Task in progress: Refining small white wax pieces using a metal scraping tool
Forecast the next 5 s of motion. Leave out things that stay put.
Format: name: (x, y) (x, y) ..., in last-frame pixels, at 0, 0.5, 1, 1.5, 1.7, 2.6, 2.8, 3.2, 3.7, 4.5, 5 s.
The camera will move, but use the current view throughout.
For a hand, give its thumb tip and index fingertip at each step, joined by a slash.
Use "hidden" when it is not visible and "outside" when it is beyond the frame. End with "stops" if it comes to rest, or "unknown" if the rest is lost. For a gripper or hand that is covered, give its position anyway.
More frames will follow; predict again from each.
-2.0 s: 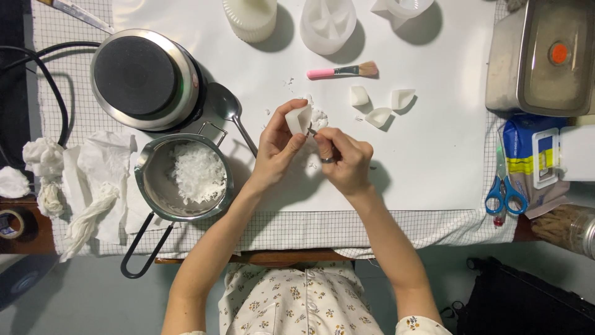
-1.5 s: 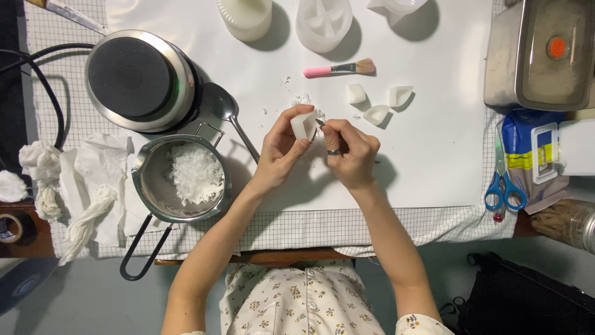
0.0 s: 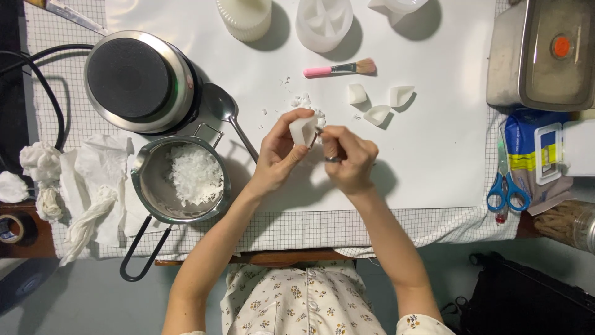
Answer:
thin metal scraping tool: (342, 146) (339, 148) (339, 149) (337, 158) (343, 150) (336, 158) (343, 152) stops
left hand: (304, 145)/(308, 108) (303, 146)/(303, 111) (302, 143)/(310, 104) (297, 144)/(307, 112) (300, 147)/(306, 115) (300, 145)/(301, 117) stops
right hand: (324, 133)/(321, 141) (320, 134)/(317, 143) (321, 136)/(319, 151) (316, 145)/(317, 159) (323, 136)/(324, 154) (310, 151)/(317, 170) (326, 138)/(325, 157) (319, 144)/(322, 162) (316, 146)/(318, 164) (315, 143)/(319, 161) (318, 141)/(322, 159)

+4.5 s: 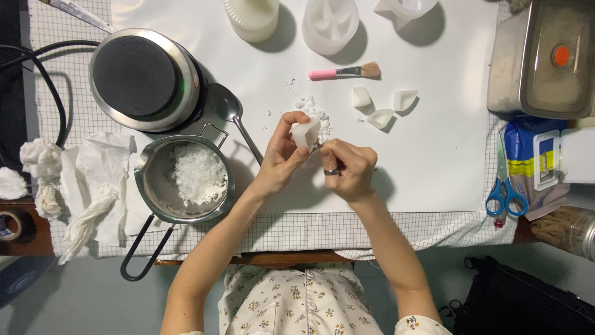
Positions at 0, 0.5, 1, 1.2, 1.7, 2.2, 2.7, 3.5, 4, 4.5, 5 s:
thin metal scraping tool: (346, 157) (346, 156) (346, 156) (342, 159) (355, 154) (366, 145) (363, 149) (362, 152) (368, 149) (371, 146) (371, 145)
left hand: (305, 148)/(306, 120) (305, 150)/(306, 122) (304, 150)/(304, 123) (303, 146)/(301, 119) (285, 140)/(293, 120) (317, 144)/(315, 113) (318, 145)/(316, 117) (321, 149)/(321, 116) (323, 152)/(325, 121) (326, 156)/(328, 127) (325, 158)/(329, 129)
right hand: (321, 144)/(324, 163) (324, 143)/(327, 161) (324, 142)/(326, 160) (319, 147)/(322, 166) (326, 144)/(333, 161) (340, 127)/(341, 135) (324, 139)/(330, 139) (324, 144)/(327, 145) (329, 142)/(334, 141) (333, 134)/(337, 137) (334, 133)/(337, 137)

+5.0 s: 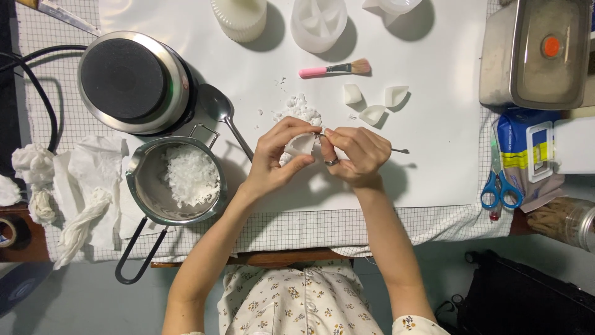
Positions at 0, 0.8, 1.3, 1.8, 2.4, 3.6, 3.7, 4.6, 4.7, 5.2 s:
white wax piece: (300, 144) (285, 154) hidden hidden (288, 128) (292, 134) (291, 134) (285, 132) (285, 132) hidden
thin metal scraping tool: (362, 143) (364, 141) (361, 142) (362, 144) (357, 143) (344, 140) (344, 139) (341, 144) stops
left hand: (316, 157)/(318, 128) (265, 153)/(314, 149) unknown
right hand: (324, 132)/(327, 136) (325, 118)/(315, 108) (323, 119)/(313, 111) (324, 120)/(311, 111) (323, 127)/(327, 134) (315, 134)/(312, 132) (315, 130)/(312, 130) (301, 138)/(306, 141) stops

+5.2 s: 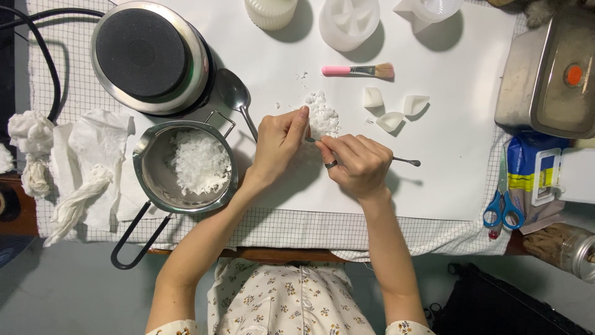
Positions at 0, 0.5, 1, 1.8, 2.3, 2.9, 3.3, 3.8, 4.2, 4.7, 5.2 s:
white wax piece: hidden hidden hidden hidden hidden (303, 136) (299, 122) (300, 124) (304, 129) (308, 133) (310, 137)
thin metal scraping tool: (362, 152) (360, 152) (361, 153) (362, 152) (366, 151) (373, 149) (369, 145) (372, 147) (362, 150) (367, 150) (372, 148)
left hand: (308, 108)/(303, 143) (309, 111)/(308, 143) (306, 108)/(303, 145) (307, 108)/(298, 149) (313, 113)/(303, 154) (302, 109)/(316, 143) (293, 101)/(308, 110) (284, 99)/(317, 108) (301, 110)/(315, 122) (317, 124)/(324, 126) (309, 112)/(318, 131)
right hand: (318, 139)/(322, 142) (318, 142)/(323, 145) (317, 140)/(321, 144) (317, 140)/(322, 144) (321, 137)/(325, 141) (332, 138)/(340, 135) (340, 127)/(335, 126) (338, 128)/(335, 130) (321, 139)/(324, 139) (325, 134)/(328, 145) (333, 131)/(334, 138)

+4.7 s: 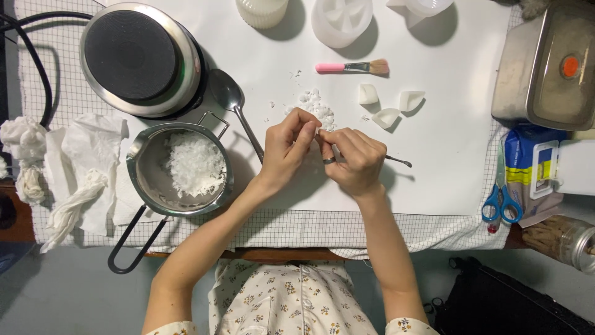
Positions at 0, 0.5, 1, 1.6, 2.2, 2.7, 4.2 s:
white wax piece: (302, 133) (304, 137) (297, 133) (311, 121) (315, 118) (303, 135) (292, 136)
thin metal scraping tool: (363, 148) (367, 146) (364, 148) (361, 147) (354, 158) (357, 152) (336, 170)
left hand: (312, 124)/(319, 125) (303, 112)/(313, 130) (284, 103)/(319, 130) (302, 113)/(324, 104) (300, 117)/(322, 106) (293, 110)/(311, 126) (271, 119)/(308, 133)
right hand: (320, 134)/(323, 144) (327, 130)/(328, 137) (321, 139)/(325, 137) (332, 124)/(331, 126) (323, 133)/(321, 137) (320, 132)/(323, 137) (297, 152)/(302, 162)

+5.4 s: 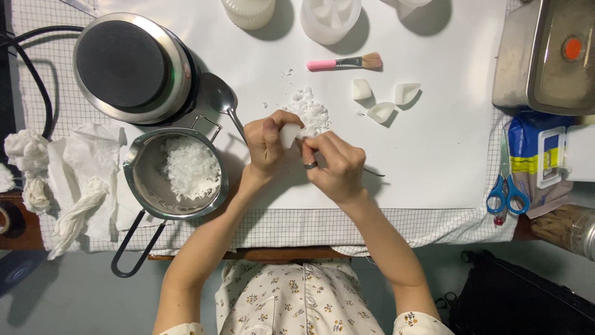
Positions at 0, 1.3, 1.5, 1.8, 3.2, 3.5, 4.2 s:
thin metal scraping tool: (340, 156) (351, 150) (352, 149) (347, 151) (335, 165) stops
left hand: (266, 121)/(301, 130) (293, 113)/(314, 118) (289, 114)/(312, 128) (260, 121)/(307, 129) (257, 121)/(302, 132) (254, 115)/(300, 128) (254, 119)/(297, 127)
right hand: (302, 140)/(308, 152) (312, 131)/(316, 136) (316, 131)/(318, 136) (311, 135)/(311, 139) (302, 149)/(300, 156) stops

